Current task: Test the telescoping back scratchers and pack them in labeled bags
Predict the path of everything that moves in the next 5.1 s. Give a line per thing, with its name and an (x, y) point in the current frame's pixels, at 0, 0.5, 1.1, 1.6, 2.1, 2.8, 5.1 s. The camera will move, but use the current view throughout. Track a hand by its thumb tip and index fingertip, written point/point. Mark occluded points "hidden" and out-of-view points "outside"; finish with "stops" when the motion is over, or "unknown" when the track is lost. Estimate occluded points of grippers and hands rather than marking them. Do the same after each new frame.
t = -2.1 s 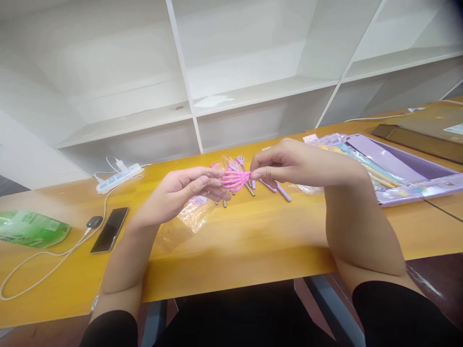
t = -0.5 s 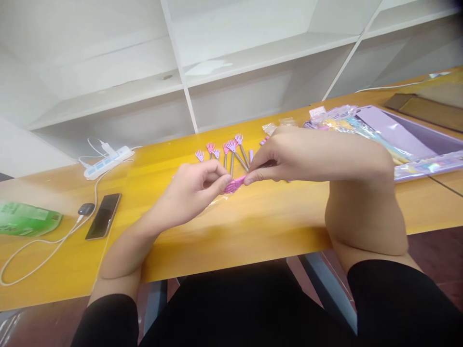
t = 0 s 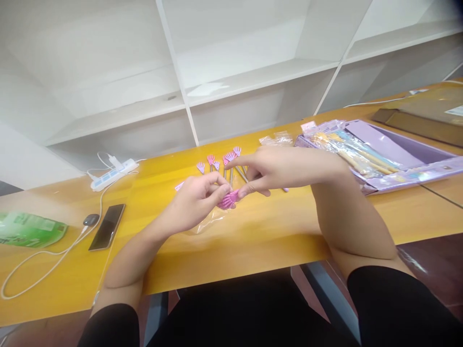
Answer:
pink back scratcher with pink handle: (236, 197) (239, 181) (242, 186) (242, 186) (243, 156) (241, 155) (279, 159)
clear plastic bag: (210, 220) (204, 206) (203, 203) (210, 201) (188, 185) (186, 186) (191, 192)
left hand: (233, 186)/(227, 197) (222, 188)/(225, 174) (225, 188)/(221, 172) (229, 186)/(225, 175) (201, 184)/(198, 162) (192, 182)/(201, 161) (195, 208)/(198, 177)
right hand: (234, 197)/(222, 171) (239, 185)/(252, 187) (244, 192)/(246, 195) (240, 196)/(239, 187) (246, 155)/(258, 162) (249, 156)/(254, 161) (289, 162)/(290, 156)

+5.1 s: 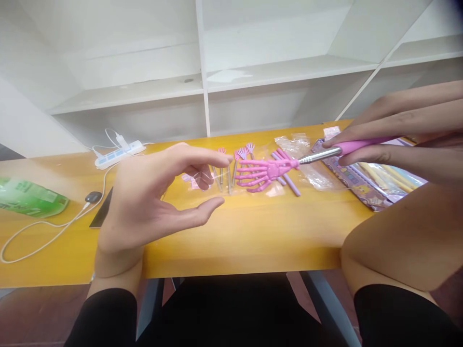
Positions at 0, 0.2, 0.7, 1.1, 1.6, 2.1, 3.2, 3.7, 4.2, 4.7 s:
pink back scratcher with pink handle: (322, 155) (313, 151) (305, 155) (295, 156) (276, 161) (263, 154) (243, 153) (228, 158) (218, 171) (219, 183)
clear plastic bag: (217, 179) (221, 177) (222, 180) (206, 188) (207, 189) (210, 179) (215, 176) (210, 179) (207, 182) (214, 188)
left hand: (218, 197)/(230, 162) (222, 196)/(234, 162) (228, 196)/(239, 163) (219, 168)/(222, 149) (230, 162)/(219, 159) (226, 185)/(238, 151) (228, 165)/(244, 163) (229, 149)/(240, 155) (231, 148)/(247, 148) (232, 156)/(251, 155)
right hand: (339, 159)/(335, 154) (331, 157)/(327, 159) (320, 158)/(318, 158) (312, 158)/(310, 156) (292, 164)/(289, 162) (273, 157)/(283, 154) (280, 135)/(276, 118) (298, 130)/(281, 102) (278, 148)/(264, 107) (260, 152)/(259, 154)

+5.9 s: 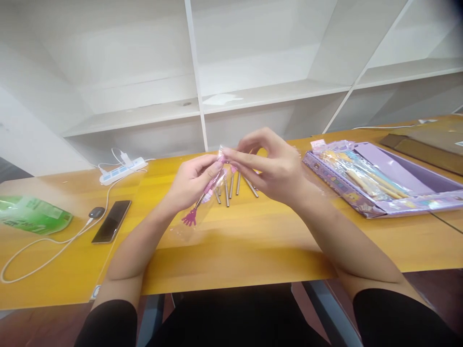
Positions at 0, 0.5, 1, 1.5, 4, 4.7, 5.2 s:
pink back scratcher with pink handle: (205, 193) (202, 185) (208, 179) (207, 184) (195, 148) (187, 188) (203, 200)
clear plastic bag: (201, 200) (198, 193) (201, 190) (202, 192) (190, 145) (186, 180) (202, 190)
left hand: (227, 163)/(219, 181) (222, 161)/(218, 179) (218, 160)/(214, 183) (219, 161)/(222, 167) (178, 133)/(170, 133) (181, 146)/(180, 134) (202, 157)/(202, 148)
right hand: (237, 161)/(219, 156) (228, 171)/(221, 162) (218, 179)/(222, 165) (218, 176)/(224, 183) (216, 156)/(215, 166) (197, 227)/(198, 221) (193, 208)/(196, 209)

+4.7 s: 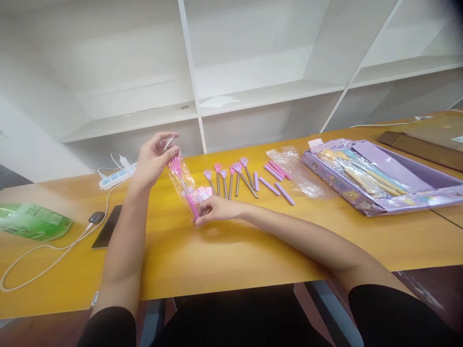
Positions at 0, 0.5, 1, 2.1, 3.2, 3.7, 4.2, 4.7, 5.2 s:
pink back scratcher with pink handle: (186, 191) (202, 202) (197, 209) (199, 211) (200, 212) (202, 206) (205, 207) (207, 200) (206, 200)
clear plastic bag: (184, 183) (201, 192) (196, 199) (198, 202) (199, 204) (200, 202) (204, 202) (206, 196) (206, 197)
small purple label card: hidden hidden hidden hidden (192, 175) (191, 183) (201, 176) (201, 165) (202, 165)
left hand: (179, 149)/(178, 137) (200, 160)/(200, 151) (179, 153)/(190, 156) (190, 161)/(196, 161) (195, 162)/(196, 156) (194, 163)/(194, 154) (191, 161)/(195, 150) (206, 179)/(211, 169) (206, 180)/(212, 171)
right hand: (196, 229)/(198, 224) (193, 211)/(196, 212) (205, 189)/(203, 193) (205, 188)/(207, 189) (206, 164)/(196, 169) (203, 181)/(196, 183) (203, 173)/(196, 159) (211, 160)/(204, 166) (210, 173)/(209, 177)

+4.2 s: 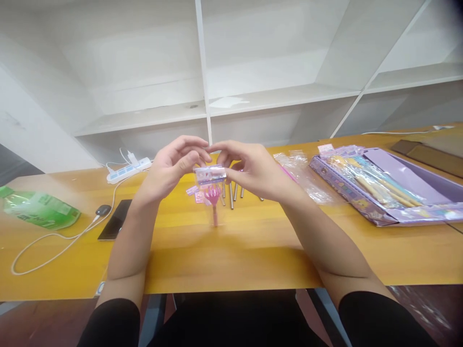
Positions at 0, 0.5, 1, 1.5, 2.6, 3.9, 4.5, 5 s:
pink back scratcher with pink handle: (214, 205) (214, 198) (213, 199) (215, 199) (222, 199) (212, 197) (286, 176) (357, 166)
clear plastic bag: (213, 200) (214, 194) (213, 195) (215, 195) (222, 195) (212, 191) (289, 167) (355, 162)
small purple label card: (211, 174) (210, 163) (211, 164) (214, 164) (222, 163) (209, 163) (297, 124) (329, 148)
left hand: (203, 158)/(206, 148) (214, 178)/(220, 168) (214, 178)/(221, 170) (217, 176)/(220, 170) (219, 180)/(218, 181) (209, 168)/(204, 179) stops
right hand: (213, 171)/(206, 157) (221, 159)/(213, 164) (219, 172)/(217, 176) (216, 162)/(215, 156) (208, 170)/(218, 165) (208, 196)/(208, 185) (278, 176)/(282, 170) (352, 169)/(353, 168)

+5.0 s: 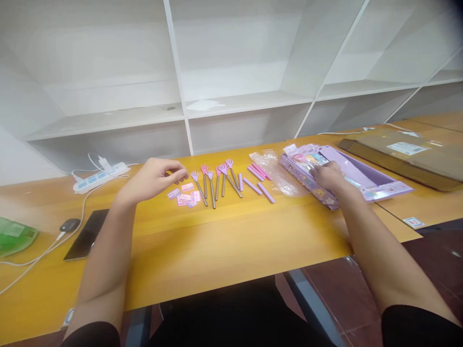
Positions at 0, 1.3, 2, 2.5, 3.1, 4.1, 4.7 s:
pink back scratcher with bare metal shaft: (205, 180) (205, 180) (192, 166) (168, 154) (170, 155) (190, 176) (245, 125)
pink tubular handle: hidden hidden hidden hidden hidden (194, 179) (187, 165)
left hand: (186, 173)/(185, 182) (187, 172)/(187, 180) (197, 167)/(193, 177) (179, 150)/(175, 160) (180, 151)/(177, 162) (198, 184)/(193, 196) (182, 182)/(182, 192)

